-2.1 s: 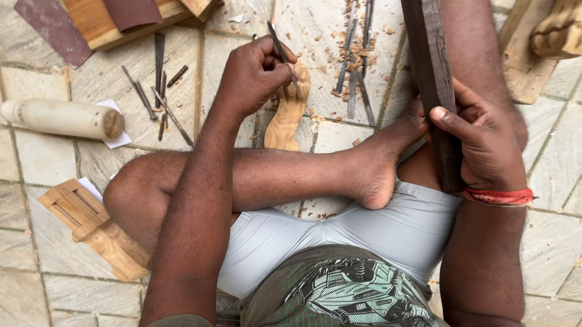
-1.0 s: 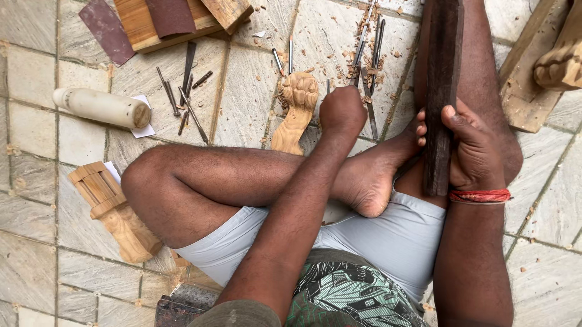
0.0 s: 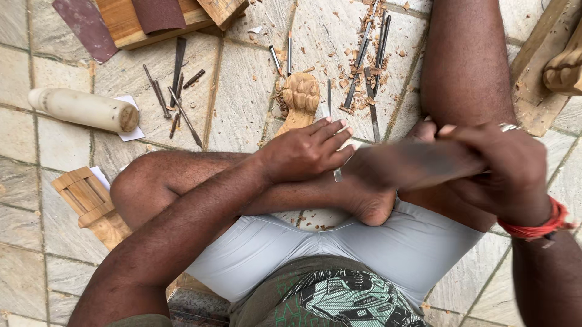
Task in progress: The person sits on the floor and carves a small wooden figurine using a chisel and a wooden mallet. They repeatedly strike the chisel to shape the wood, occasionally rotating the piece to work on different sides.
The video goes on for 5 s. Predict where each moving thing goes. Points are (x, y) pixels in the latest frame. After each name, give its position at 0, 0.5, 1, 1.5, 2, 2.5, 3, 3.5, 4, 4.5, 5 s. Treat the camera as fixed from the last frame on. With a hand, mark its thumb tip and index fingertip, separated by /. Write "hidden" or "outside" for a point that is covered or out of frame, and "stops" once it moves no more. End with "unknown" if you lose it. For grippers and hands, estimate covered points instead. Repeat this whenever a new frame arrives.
dark wooden mallet: (427, 163) (402, 178) (398, 159) (400, 175) (397, 167) (391, 163) (385, 157) (384, 151) (377, 143) (512, 84) (481, 67)
flat wide steel chisel: (333, 150) (334, 133) (337, 128) (336, 128) (336, 125) (335, 123) (335, 121) (335, 117) (327, 108) (251, 57) (281, 46)
left hand: (337, 145)/(342, 138) (343, 142)/(332, 140) (345, 139)/(336, 136) (341, 140)/(337, 135) (342, 142)/(338, 134) (338, 137)/(338, 132) (339, 132)/(338, 128) (339, 128)/(338, 127) (339, 116)/(336, 118) (271, 58)/(261, 50) (295, 54)/(286, 49)
right hand: (439, 160)/(454, 128) (407, 151)/(403, 145) (398, 141)/(406, 135) (400, 145)/(404, 138) (400, 145)/(402, 138) (396, 152)/(396, 135) (392, 146)/(393, 133) (396, 149)/(396, 134) (384, 143)/(394, 131) (430, 94)/(455, 86) (440, 76)/(468, 42)

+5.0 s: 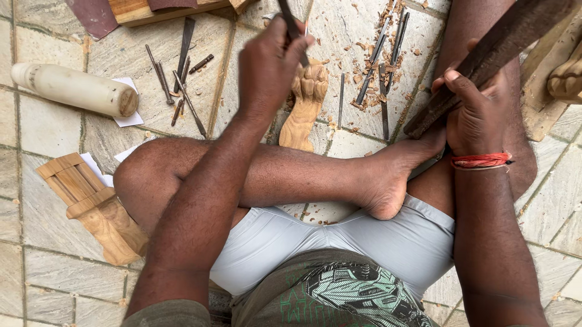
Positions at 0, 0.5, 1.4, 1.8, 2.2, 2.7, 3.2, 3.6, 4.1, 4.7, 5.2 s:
dark wooden mallet: (486, 59) (487, 58) (505, 74) (486, 64) (461, 69) (420, 56) (406, 13) (379, 21) (453, 53) (461, 74) (476, 92)
flat wide steel chisel: (293, 27) (256, 84) (261, 64) stops
long dark steel chisel: (371, 70) (371, 70) (371, 70) (383, 94) (306, 36) (322, 33) (330, 29) (329, 48) (326, 41) (330, 27) (325, 57)
left hand: (306, 37)/(297, 31) (264, 91)/(250, 85) (365, 98)/(359, 85) (374, 113)/(367, 112) (327, 61)/(326, 54) (322, 44)/(327, 28) (322, 51)/(328, 35) (318, 60)/(328, 41) (318, 62)/(325, 46) (328, 50)/(330, 34) (328, 75)/(328, 61)
right hand: (449, 65)/(474, 35) (457, 70)/(463, 58) (483, 97)/(493, 56) (471, 97)/(470, 59) (441, 104)/(451, 74) (403, 92)/(436, 37) (403, 61)/(424, 17) (419, 66)/(420, 14) (432, 101)/(472, 51) (444, 107)/(452, 80) (459, 117)/(459, 95)

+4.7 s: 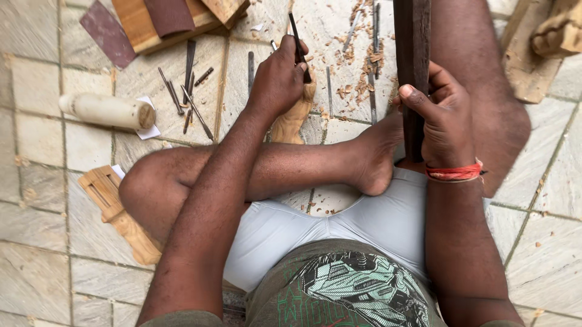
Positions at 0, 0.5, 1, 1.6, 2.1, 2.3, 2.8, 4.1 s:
dark wooden mallet: (413, 59) (435, 72) (405, 77) (374, 69) (384, 74) (395, 76) (342, 73) (390, 82)
long dark steel chisel: (299, 47) (299, 72) (304, 74) (305, 75) (297, 82) (296, 82) (306, 82) (310, 86)
left hand: (303, 66)/(300, 52) (305, 87)/(303, 75) (305, 92)/(304, 77) (301, 92)/(301, 79) (307, 93)/(300, 86) (306, 93)/(300, 85) (309, 95)/(304, 86) (305, 100)/(308, 89)
right hand: (403, 91)/(410, 66) (423, 98)/(424, 79) (386, 106)/(417, 61) (361, 106)/(392, 42) (365, 112)/(407, 53) (378, 114)/(421, 56) (351, 122)/(368, 67) (371, 128)/(419, 72)

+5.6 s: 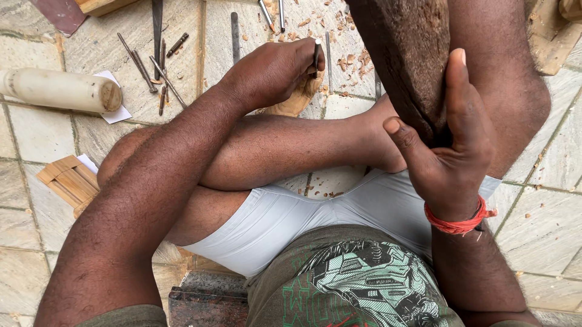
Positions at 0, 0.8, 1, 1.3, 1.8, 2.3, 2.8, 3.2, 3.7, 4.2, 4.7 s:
dark wooden mallet: (409, 64) (347, 59) (398, 58) (412, 60) (349, 64) (352, 69) (385, 63) (354, 66) (412, 83) (421, 82) (436, 69)
long dark steel chisel: (316, 58) (313, 46) (312, 43) (317, 46) (316, 50) (316, 53) (316, 56) (302, 52) (284, 46) (277, 80) (291, 92)
left hand: (307, 70)/(314, 62) (310, 71)/(328, 61) (316, 63)/(314, 55) (316, 65)/(317, 54) (316, 71)/(316, 65) (310, 76)/(319, 73) (317, 72)/(310, 51) (317, 74)/(307, 72) (300, 48)/(297, 46) (297, 69)/(290, 56) (304, 80)/(304, 69)
right hand: (384, 122)/(460, 61) (366, 123)/(400, 61) (379, 117)/(434, 56) (390, 116)/(449, 56) (369, 123)/(405, 68) (364, 130)/(394, 76) (377, 122)/(428, 69) (372, 127)/(396, 71) (402, 113)/(430, 65) (416, 98)/(434, 57) (424, 99)/(443, 58)

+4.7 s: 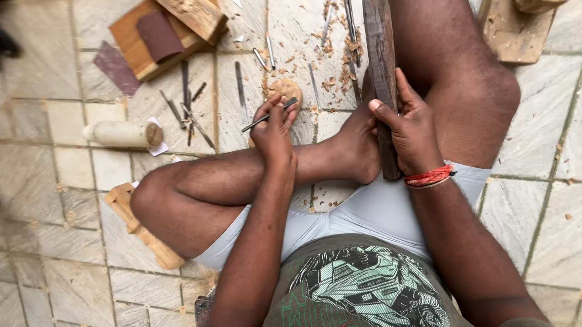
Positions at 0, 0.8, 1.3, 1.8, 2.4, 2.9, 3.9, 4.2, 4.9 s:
dark wooden mallet: (383, 77) (294, 68) (294, 82) (299, 88) (313, 89) (320, 86) (384, 52) (373, 49) (381, 68)
long dark steel chisel: (269, 115) (261, 122) hidden hidden hidden hidden (281, 92) (294, 76) (259, 72)
left hand: (278, 104)/(278, 95) (279, 108)/(283, 106) (284, 105)/(283, 103) (287, 103)/(283, 101) (293, 100)/(288, 94) (294, 99)/(293, 91) (291, 93)/(288, 86) (291, 88)/(291, 79) (269, 82)/(264, 72)
right hand: (373, 105)/(392, 66) (326, 120)/(331, 51) (310, 77)/(280, 64) (315, 83)/(289, 68) (321, 86)/(293, 76) (329, 89)/(302, 74) (364, 64)/(380, 17) (357, 74)/(381, 22) (371, 76)/(378, 44)

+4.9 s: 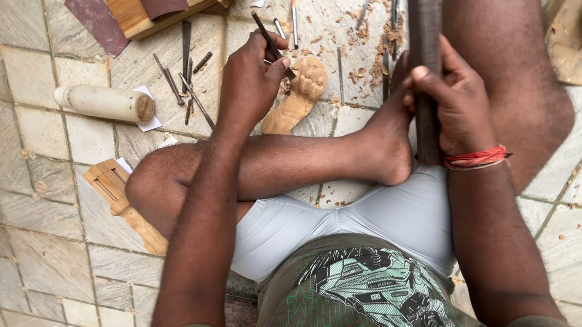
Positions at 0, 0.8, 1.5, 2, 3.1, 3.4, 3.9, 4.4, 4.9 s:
dark wooden mallet: (426, 64) (423, 57) (418, 66) (390, 45) (429, 39) (418, 48) (425, 47) (394, 48) (419, 62)
long dark steel chisel: (273, 46) (266, 71) (304, 41) (313, 42) (308, 46) (310, 49) (311, 36) (305, 51) (305, 48)
left hand: (284, 61)/(279, 47) (286, 71)/(276, 63) (309, 42)/(308, 27) (306, 46)/(313, 28) (310, 49)/(311, 40) (311, 52)/(313, 41) (304, 53)/(305, 33) (303, 55)/(302, 41) (304, 47)/(308, 46)
right hand: (414, 74)/(424, 32) (403, 65)/(420, 17) (394, 87)/(429, 14) (381, 74)/(398, 44) (397, 68)/(412, 29) (389, 79)/(403, 37) (393, 87)/(434, 16) (390, 85)/(410, 22) (394, 89)/(438, 20)

